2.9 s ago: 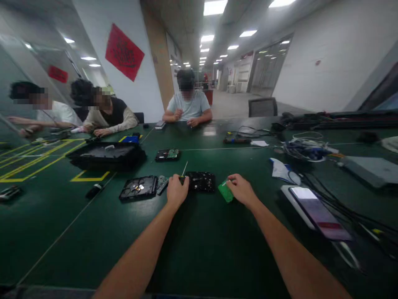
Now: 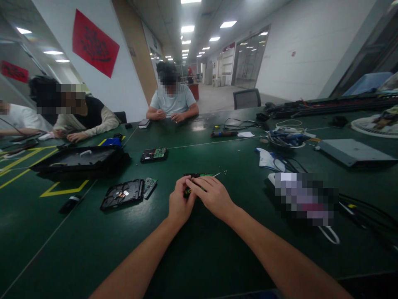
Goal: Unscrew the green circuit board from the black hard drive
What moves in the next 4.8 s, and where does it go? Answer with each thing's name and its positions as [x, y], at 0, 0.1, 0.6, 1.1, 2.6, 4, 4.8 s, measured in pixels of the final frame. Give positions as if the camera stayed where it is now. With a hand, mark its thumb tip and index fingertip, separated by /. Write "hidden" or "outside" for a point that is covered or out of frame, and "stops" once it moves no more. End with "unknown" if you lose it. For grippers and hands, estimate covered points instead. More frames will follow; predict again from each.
green circuit board: hidden hidden [206, 177] [204, 185] [218, 190] [215, 191] [208, 192]
black hard drive: [196, 181] [196, 181] [196, 184] [193, 183] [212, 184] [211, 186] [207, 185]
yellow and black screwdriver: [188, 189] [190, 185] [248, 194] [248, 197] hidden hidden hidden
left hand: [192, 189]/[190, 177] [197, 189]/[191, 175] [223, 194]/[214, 180] [208, 201]/[213, 191] [213, 202]/[218, 195] [206, 192]/[209, 190] [197, 185]/[201, 185]
right hand: [197, 191]/[184, 184] [201, 186]/[188, 177] [229, 169]/[231, 171] [230, 169]/[224, 166] [232, 173]/[228, 174] [234, 175]/[230, 174] [233, 176]/[232, 178]

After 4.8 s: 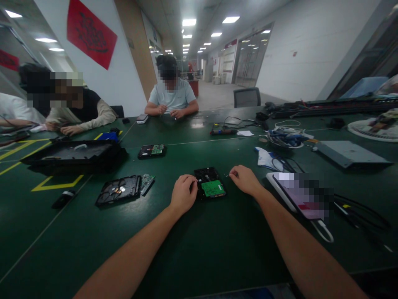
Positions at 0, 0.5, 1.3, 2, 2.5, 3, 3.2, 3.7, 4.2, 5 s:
yellow and black screwdriver: hidden hidden hidden hidden hidden hidden hidden hidden [238, 184] [229, 163]
right hand: [231, 174]/[231, 176] [236, 170]/[234, 171] [203, 182]/[200, 185] [203, 181]/[200, 183] [203, 182]/[200, 182] [207, 180]/[202, 181] [208, 180]/[203, 181] [208, 180]/[203, 181] [237, 163]/[231, 158] [226, 167]/[225, 152]

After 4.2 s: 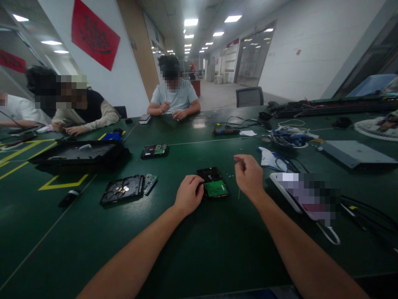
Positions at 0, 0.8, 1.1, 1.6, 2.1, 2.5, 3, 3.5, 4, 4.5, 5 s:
green circuit board: [216, 189] [216, 189] [215, 188] [196, 189] [195, 192] [190, 195] [198, 194] [203, 191] [206, 188] [204, 189] [207, 187]
black hard drive: [213, 183] [213, 183] [213, 183] [200, 184] [203, 188] [200, 190] [208, 191] [215, 191] stops
yellow and black screwdriver: [241, 184] [232, 163] [233, 161] [233, 162] [231, 162] [230, 162] [229, 161] [242, 155] [227, 161] stops
left hand: [202, 185]/[205, 183] [200, 184]/[197, 181] [202, 187]/[201, 183] [186, 178]/[188, 181] [188, 177]/[192, 177] [203, 203]/[190, 181] [203, 205]/[200, 183] [212, 199]/[210, 181] [212, 198]/[209, 182] [213, 203]/[210, 182] [210, 196]/[207, 181]
right hand: [239, 163]/[233, 158] [228, 167]/[228, 152] [229, 166]/[231, 151] [228, 166]/[231, 151] [226, 167]/[229, 151] [226, 167]/[228, 150] [226, 166]/[228, 150] [236, 159]/[243, 143] [222, 167]/[227, 151] stops

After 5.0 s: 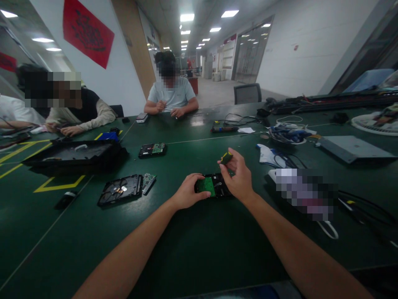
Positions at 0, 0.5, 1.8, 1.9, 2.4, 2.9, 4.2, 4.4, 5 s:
right hand: [222, 166]/[228, 149] [219, 168]/[225, 150] [216, 169]/[219, 152] stops

